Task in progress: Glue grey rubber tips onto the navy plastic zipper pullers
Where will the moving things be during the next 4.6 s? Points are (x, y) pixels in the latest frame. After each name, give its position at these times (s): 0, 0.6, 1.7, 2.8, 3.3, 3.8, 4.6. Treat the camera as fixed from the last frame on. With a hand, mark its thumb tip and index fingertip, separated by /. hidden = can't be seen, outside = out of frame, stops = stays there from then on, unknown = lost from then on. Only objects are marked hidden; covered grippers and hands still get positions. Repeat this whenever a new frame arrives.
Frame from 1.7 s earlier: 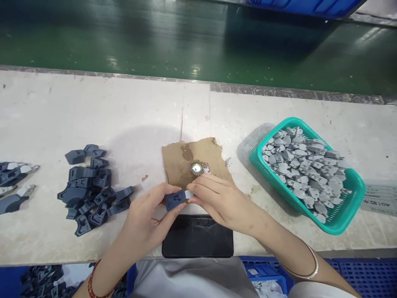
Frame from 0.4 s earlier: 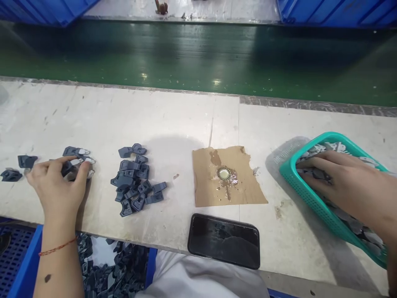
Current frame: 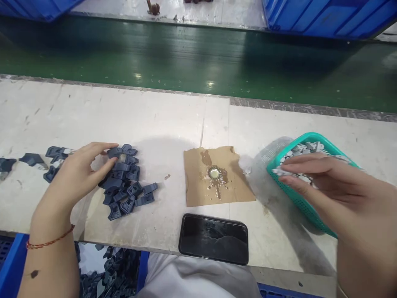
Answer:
navy plastic puller: (114, 153) (147, 182) (195, 192) (201, 186) (201, 185) (202, 188) (201, 190)
grey rubber tip: hidden (226, 170) (223, 170) (212, 184) (208, 183) (208, 186) (210, 188)
left hand: (115, 156)/(118, 148) (154, 181)/(146, 167) (207, 192)/(192, 194) (199, 188)/(204, 181) (199, 187)/(203, 181) (204, 188)/(203, 185) (201, 194)/(206, 190)

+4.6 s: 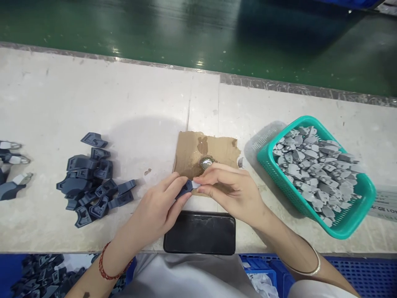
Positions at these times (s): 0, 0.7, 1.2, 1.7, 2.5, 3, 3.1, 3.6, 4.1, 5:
navy plastic puller: (185, 188) (176, 201) hidden hidden outside outside outside hidden hidden hidden
grey rubber tip: (195, 185) (191, 196) hidden hidden hidden hidden hidden hidden hidden hidden
navy plastic puller: hidden hidden hidden hidden (93, 160) (128, 160) (157, 173) (185, 180) (191, 184) (188, 187)
grey rubber tip: hidden hidden hidden hidden (220, 158) (205, 166) (206, 166) (219, 162) (208, 177) (197, 181)
left hand: (186, 191)/(191, 186) (182, 204)/(189, 197) unknown
right hand: (195, 188)/(193, 188) (193, 199)/(197, 204) (311, 154)/(303, 150) (275, 151)/(276, 152) (223, 156)/(223, 162) (209, 165)/(209, 174) (211, 165)/(210, 172) (222, 155)/(223, 162) (215, 171)/(213, 176) (200, 174)/(210, 188)

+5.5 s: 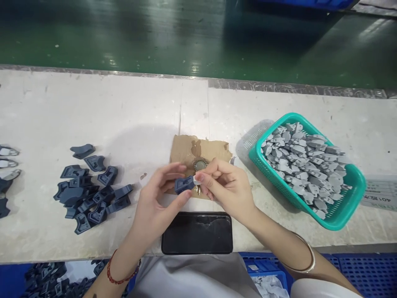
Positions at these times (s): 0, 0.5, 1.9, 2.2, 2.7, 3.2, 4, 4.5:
navy plastic puller: (184, 184) (181, 188) outside outside hidden hidden hidden hidden
grey rubber tip: (197, 179) (194, 181) (17, 183) hidden hidden hidden hidden hidden
navy plastic puller: (82, 151) (82, 151) (82, 151) (82, 151) (104, 156) (130, 174) (184, 185) (186, 185)
grey rubber tip: hidden hidden hidden hidden (238, 154) (214, 159) (207, 169) (196, 179)
left hand: (190, 190)/(185, 170) (187, 190)/(187, 182) (87, 167)/(79, 151) (92, 155)/(87, 140) (110, 158)/(109, 151) (127, 167)/(134, 165) (186, 181)/(193, 186) (189, 183)/(193, 187)
right hand: (194, 175)/(203, 184) (189, 184)/(195, 187) (263, 150)/(261, 155) (264, 149)/(267, 151) (239, 150)/(224, 147) (213, 151)/(217, 163) (209, 160)/(212, 170) (195, 173)/(202, 182)

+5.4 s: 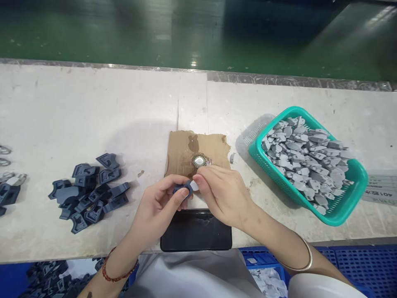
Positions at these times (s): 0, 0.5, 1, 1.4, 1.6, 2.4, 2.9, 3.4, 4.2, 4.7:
navy plastic puller: (182, 190) (91, 194) (8, 198) (8, 190) (7, 189) (2, 182) stops
grey rubber tip: (194, 185) hidden hidden hidden hidden (25, 180) stops
navy plastic puller: (107, 161) (107, 161) (107, 161) (107, 161) (107, 161) (105, 157) (169, 179) (179, 180) (183, 182) (186, 185)
grey rubber tip: hidden hidden hidden (284, 126) (246, 146) (198, 162) (207, 159) (200, 171) (191, 175) (190, 170)
right hand: (195, 175)/(200, 194) (266, 140)/(261, 151) (264, 147)/(269, 149) (275, 131)/(284, 127) (247, 142)/(240, 139) (200, 158)/(204, 166) (208, 155)/(211, 163) (202, 164)/(204, 173) (192, 175)/(194, 185) (175, 197)/(179, 162)

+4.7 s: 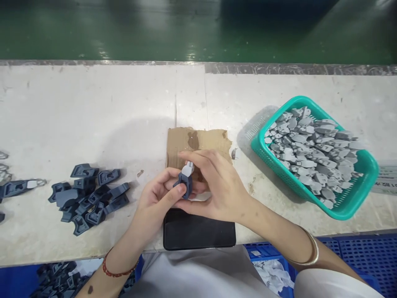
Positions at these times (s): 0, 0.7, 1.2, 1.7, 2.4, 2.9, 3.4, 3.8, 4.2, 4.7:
navy plastic puller: (185, 185) (188, 195) hidden hidden outside stops
grey rubber tip: (188, 169) (190, 178) hidden hidden outside stops
navy plastic puller: hidden hidden hidden (86, 172) (86, 171) (89, 168) (136, 176) (180, 183) (181, 181) (186, 182)
grey rubber tip: hidden hidden hidden hidden (219, 151) (211, 151) (217, 146) (199, 160) (204, 158) (194, 171)
left hand: (187, 181)/(188, 180) (191, 191)/(192, 191) unknown
right hand: (175, 197)/(177, 161) (174, 196)/(186, 179) (278, 141)/(271, 143) (271, 141)/(266, 140) (216, 155)/(210, 145) (207, 155)/(203, 146) (214, 147)/(209, 139) (202, 157)/(199, 164) (205, 154)/(202, 157) (193, 165)/(194, 170)

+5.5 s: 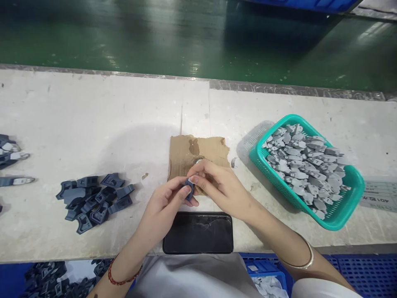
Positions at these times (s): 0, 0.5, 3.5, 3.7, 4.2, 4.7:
navy plastic puller: (189, 189) (194, 196) (20, 191) stops
grey rubber tip: (191, 179) (195, 180) (39, 180) stops
navy plastic puller: hidden hidden hidden (168, 190) (178, 183) (180, 187)
grey rubber tip: hidden hidden (214, 159) (208, 162) (205, 165) (210, 167)
left hand: (194, 184)/(200, 188) (198, 184)/(204, 199) unknown
right hand: (192, 176)/(190, 182) (186, 199)/(186, 177) (211, 163)/(210, 157) (206, 165)/(203, 160) (205, 167)/(200, 168) (209, 169)/(206, 166)

